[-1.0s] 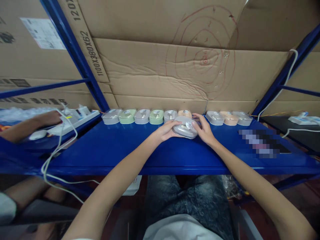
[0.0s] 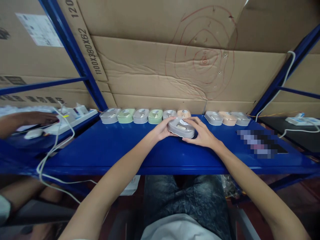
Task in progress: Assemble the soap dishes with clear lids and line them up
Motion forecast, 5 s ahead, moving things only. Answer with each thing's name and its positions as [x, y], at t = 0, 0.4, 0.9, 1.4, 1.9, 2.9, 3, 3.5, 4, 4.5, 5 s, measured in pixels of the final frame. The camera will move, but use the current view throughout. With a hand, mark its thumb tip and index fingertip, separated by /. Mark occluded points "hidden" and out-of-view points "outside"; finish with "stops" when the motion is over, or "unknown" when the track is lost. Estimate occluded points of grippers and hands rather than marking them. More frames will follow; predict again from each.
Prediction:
grey soap dish: [181, 129] [203, 126] [204, 126] [203, 124] [199, 118] [202, 117] stops
clear lid with sticker: [182, 125] [205, 123] [206, 123] [203, 120] [199, 115] stops
peach soap dish body: [183, 114] [183, 114] [183, 114] [183, 114] [183, 114] [183, 118] [186, 122] [193, 126] [183, 124] [182, 129] [172, 125]
clear lid with sticker: [183, 112] [183, 112] [183, 112] [183, 112] [183, 112] [184, 115] [188, 119] [194, 124] [186, 125] [184, 127] [195, 120]
left hand: [176, 117]/[179, 118] [171, 112]/[178, 119] [171, 114]/[177, 119] [171, 115]/[178, 119] [170, 115]/[177, 120] [170, 115]/[176, 119] [170, 114]/[176, 119] [170, 114]/[175, 119] [177, 115]/[186, 121] [175, 117]/[182, 120] [166, 116]/[172, 116]
right hand: [183, 140]/[182, 120] [202, 135]/[207, 119] [202, 133]/[210, 123] [207, 131]/[204, 124] [202, 123]/[200, 118] [184, 130]/[185, 118] [184, 130]/[188, 120] [189, 132]/[194, 121] [182, 139]/[184, 121] [183, 133]/[182, 120] [195, 123]/[193, 115]

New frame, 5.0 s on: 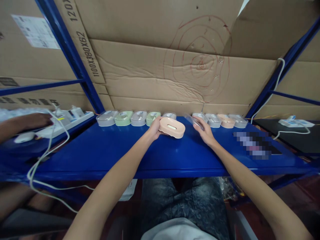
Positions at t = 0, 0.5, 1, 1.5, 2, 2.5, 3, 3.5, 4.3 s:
peach soap dish body: [171, 127] [167, 123] [172, 125] [185, 126] [185, 124] [204, 113] [198, 115] [183, 124] [183, 129]
clear lid with sticker: [194, 122] [191, 130] [190, 130] [190, 130] [190, 130] [191, 131] [191, 131] hidden hidden
cream drip tray: hidden hidden hidden hidden [183, 130] [171, 116] [173, 118] [182, 132] hidden
left hand: [165, 118]/[170, 119] [158, 114]/[162, 115] [165, 117]/[169, 118] [181, 126]/[182, 119] [183, 130]/[183, 122] [170, 117]/[168, 114] [171, 118]/[169, 114] [179, 130]/[180, 118] [177, 128]/[180, 122]
right hand: [193, 125]/[191, 118] [193, 138]/[188, 127] [191, 133]/[187, 120] [186, 132]/[183, 122] [191, 126]/[186, 124] [212, 112]/[202, 114] [203, 117]/[197, 119] [186, 131]/[183, 121] [183, 139]/[181, 124]

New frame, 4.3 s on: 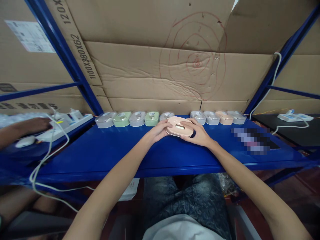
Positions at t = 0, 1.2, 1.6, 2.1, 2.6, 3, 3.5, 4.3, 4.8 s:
peach soap dish body: [180, 127] [173, 122] [170, 120] [173, 122] [181, 129] [181, 129] [181, 129] [181, 129] [175, 127]
clear lid with sticker: hidden [189, 129] [189, 129] [194, 119] [182, 126] [182, 127] [181, 126] [181, 125] [176, 122]
left hand: [175, 127]/[177, 121] [170, 121]/[173, 117] [164, 116]/[166, 113] [162, 112]/[171, 115] [173, 116]/[181, 122] [177, 121]/[181, 122] [179, 124]/[182, 123] [177, 124]/[179, 121] [169, 118]/[174, 119]
right hand: [181, 138]/[179, 123] [188, 125]/[187, 120] [187, 135]/[188, 124] [190, 123]/[194, 113] [179, 136]/[182, 119] [179, 138]/[182, 119] [183, 128]/[184, 117] [187, 127]/[184, 124] [181, 140]/[182, 117]

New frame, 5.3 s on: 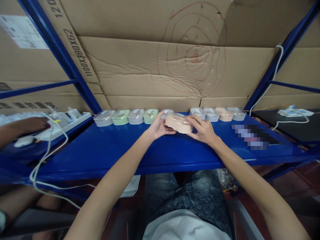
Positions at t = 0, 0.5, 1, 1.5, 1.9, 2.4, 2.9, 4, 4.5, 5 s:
peach soap dish body: [178, 123] [186, 123] [183, 121] [183, 115] [182, 115] [184, 113] stops
clear lid with sticker: [179, 119] [187, 119] [185, 118] [183, 111] stops
grey soap dish body: [167, 113] [167, 113] [167, 113] [167, 113] [167, 113] [167, 119] [171, 125] [172, 120] [173, 121] [170, 122]
clear lid with sticker: [167, 111] [167, 111] [167, 111] [167, 111] [167, 111] [169, 116] [172, 122] [172, 117] [173, 118] [181, 110]
left hand: [165, 112]/[174, 118] [165, 114]/[171, 119] [166, 114]/[172, 119] [166, 113]/[171, 118] [158, 112]/[163, 113] [154, 110]/[158, 112] [155, 114]/[158, 114] [163, 112]/[168, 112] [164, 113]/[169, 113] [162, 112]/[166, 113]
right hand: [186, 130]/[183, 118] [191, 128]/[187, 120] [188, 128]/[186, 119] [186, 120]/[185, 114] [183, 121]/[183, 114] [169, 127]/[169, 119] [169, 134]/[174, 121] [171, 133]/[172, 114] [170, 129]/[171, 113] [183, 108]/[180, 107]

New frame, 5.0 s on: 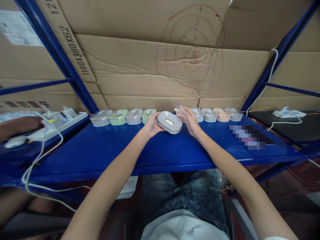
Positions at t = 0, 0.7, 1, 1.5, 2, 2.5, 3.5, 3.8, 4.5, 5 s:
grey soap dish body: [169, 123] [169, 123] [169, 123] [163, 120] [152, 116] [156, 117] [174, 116] [173, 116] stops
clear lid with sticker: [179, 111] [173, 115] [171, 119] [177, 114] [178, 125] [175, 127] stops
left hand: [161, 113]/[165, 114] [162, 113]/[166, 114] [162, 114]/[167, 114] [154, 111]/[157, 112] [141, 110]/[143, 110] [145, 110]/[147, 110] [166, 110]/[170, 111] stops
right hand: [181, 109]/[179, 108] [170, 122]/[172, 109] [168, 127]/[169, 113] [174, 120]/[175, 110] [180, 132]/[175, 120] [180, 134]/[172, 124] [172, 123]/[171, 113] [173, 121]/[171, 114] [174, 116]/[170, 114] [173, 117]/[169, 114]

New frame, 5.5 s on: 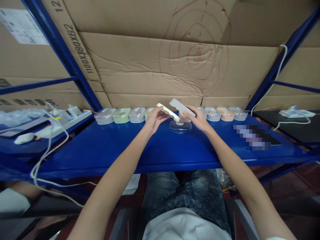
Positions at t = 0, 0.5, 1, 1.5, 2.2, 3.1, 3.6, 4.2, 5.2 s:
grey soap dish body: [182, 109] [189, 139] [187, 140] [187, 140] [188, 139] [185, 138] stops
cream drip tray: [168, 112] [161, 109] [181, 117] [197, 122] [204, 129] [205, 130] [206, 118] [170, 115] [163, 116]
left hand: [164, 106]/[163, 108] [157, 105]/[153, 106] [178, 121]/[170, 115] [187, 133]/[184, 117] [186, 149]/[183, 140] [167, 107]/[172, 114] [167, 107]/[170, 112] [164, 110]/[167, 108] [157, 111]/[160, 109]
right hand: [183, 112]/[180, 108] [193, 148]/[184, 135] [192, 135]/[192, 123] [200, 127]/[200, 118] [208, 136]/[205, 127] [207, 137]/[206, 119] [206, 126]/[210, 116] [176, 119]/[177, 110] [185, 127]/[186, 123]

